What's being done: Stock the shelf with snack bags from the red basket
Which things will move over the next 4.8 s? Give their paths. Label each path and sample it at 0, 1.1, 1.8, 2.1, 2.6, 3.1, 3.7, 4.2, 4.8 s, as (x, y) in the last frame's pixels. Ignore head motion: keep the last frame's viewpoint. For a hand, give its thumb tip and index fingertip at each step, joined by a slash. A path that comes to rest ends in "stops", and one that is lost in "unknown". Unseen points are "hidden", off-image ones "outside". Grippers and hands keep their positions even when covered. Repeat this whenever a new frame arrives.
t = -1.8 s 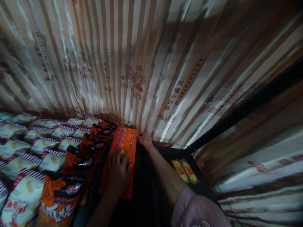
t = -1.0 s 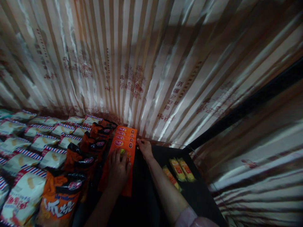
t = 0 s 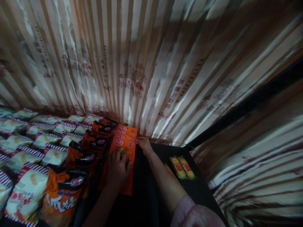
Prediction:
left hand: (128, 160)/(127, 151) (131, 144)/(130, 137) (131, 141)/(131, 135) (130, 140)/(131, 134) (131, 138)/(132, 134) (131, 138)/(132, 135) (129, 144)/(132, 137) (133, 163)/(132, 149) (133, 165)/(131, 152)

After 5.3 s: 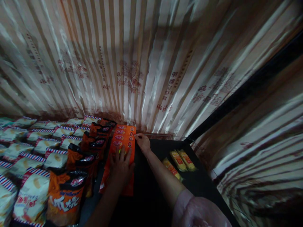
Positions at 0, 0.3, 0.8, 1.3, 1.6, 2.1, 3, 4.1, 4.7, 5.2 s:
right hand: (136, 135)/(135, 137) (137, 136)/(135, 137) (132, 139)/(131, 136) (115, 146)/(112, 146) (134, 146)/(131, 141) unknown

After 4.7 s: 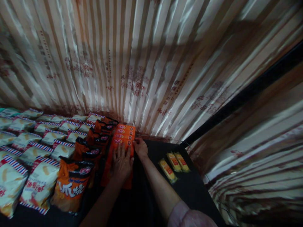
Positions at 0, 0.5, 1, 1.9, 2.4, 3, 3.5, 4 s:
left hand: (132, 158)/(130, 147) (133, 161)/(131, 150) (132, 162)/(132, 151) (132, 162)/(132, 151) (132, 162)/(131, 151) (131, 164)/(131, 153) (130, 181)/(135, 170) (131, 217)/(138, 198)
right hand: (134, 142)/(135, 140) (137, 147)/(132, 141) (135, 148)/(132, 141) (135, 148)/(132, 141) (137, 148)/(133, 141) (140, 155)/(135, 148) (140, 175)/(133, 166) (140, 201)/(132, 190)

